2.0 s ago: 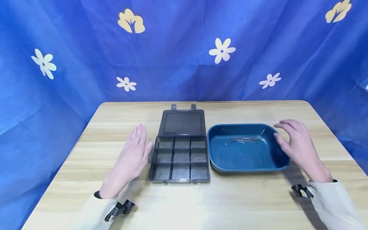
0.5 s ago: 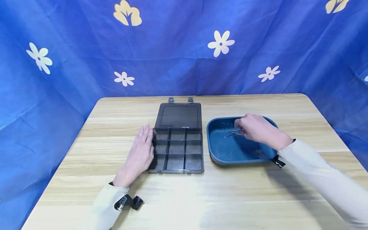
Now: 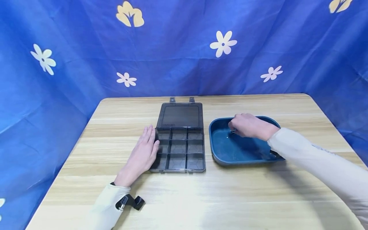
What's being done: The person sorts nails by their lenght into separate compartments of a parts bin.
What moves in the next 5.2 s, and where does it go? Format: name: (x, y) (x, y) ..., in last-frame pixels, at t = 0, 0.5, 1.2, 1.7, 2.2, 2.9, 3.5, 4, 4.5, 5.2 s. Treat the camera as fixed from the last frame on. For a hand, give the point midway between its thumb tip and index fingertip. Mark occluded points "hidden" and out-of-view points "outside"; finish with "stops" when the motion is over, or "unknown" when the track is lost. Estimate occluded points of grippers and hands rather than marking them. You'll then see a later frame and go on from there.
teal plastic tray: (247, 141) (248, 140) (253, 137) stops
long steel nail: hidden hidden hidden hidden hidden (230, 130) (224, 133) (222, 131) (219, 135) (213, 139)
left hand: (146, 135) (151, 135) (153, 133) unknown
right hand: (225, 132) (230, 134) (236, 131) (237, 130) (237, 129) (229, 132) (221, 135) (219, 135) (216, 139) (210, 143)

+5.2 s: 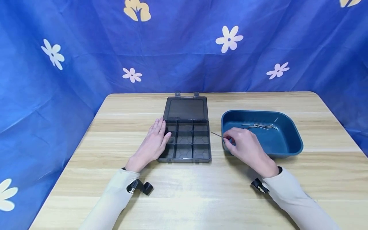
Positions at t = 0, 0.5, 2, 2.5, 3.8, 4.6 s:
long steel nail: (217, 135) (206, 143) (201, 153) stops
right hand: (214, 139) (204, 145) (197, 151) (205, 140) (238, 126) (244, 133)

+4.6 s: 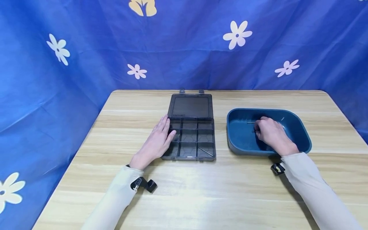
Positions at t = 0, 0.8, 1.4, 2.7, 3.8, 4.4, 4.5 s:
long steel nail: (255, 131) (254, 135) (248, 124) (204, 150) (205, 153) stops
right hand: (250, 132) (246, 136) (238, 125) (195, 146) (243, 119) (260, 121) (260, 123)

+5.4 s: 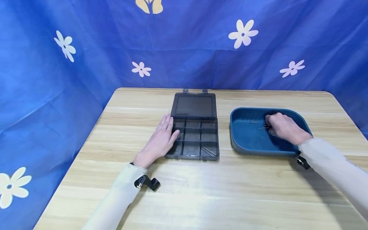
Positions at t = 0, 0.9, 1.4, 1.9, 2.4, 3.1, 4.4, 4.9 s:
long steel nail: (267, 126) (262, 115) (249, 117) (228, 127) (207, 146) (211, 151) stops
right hand: (263, 128) (249, 116) (240, 116) (223, 128) (204, 146) (205, 144) (268, 120) (270, 124)

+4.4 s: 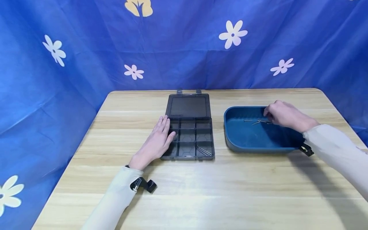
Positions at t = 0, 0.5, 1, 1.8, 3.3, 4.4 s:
long steel nail: hidden hidden hidden (263, 126) (256, 122) (248, 125)
right hand: (260, 118) (263, 122) (261, 122) (259, 128) (251, 125) (240, 127)

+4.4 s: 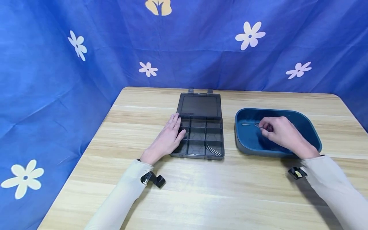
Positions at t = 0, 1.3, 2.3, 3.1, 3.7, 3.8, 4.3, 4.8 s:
long steel nail: (260, 128) (229, 134) (212, 149) (216, 151) stops
right hand: (252, 129) (224, 136) (206, 148) (257, 127) (272, 125) (273, 125) (274, 128) (276, 129)

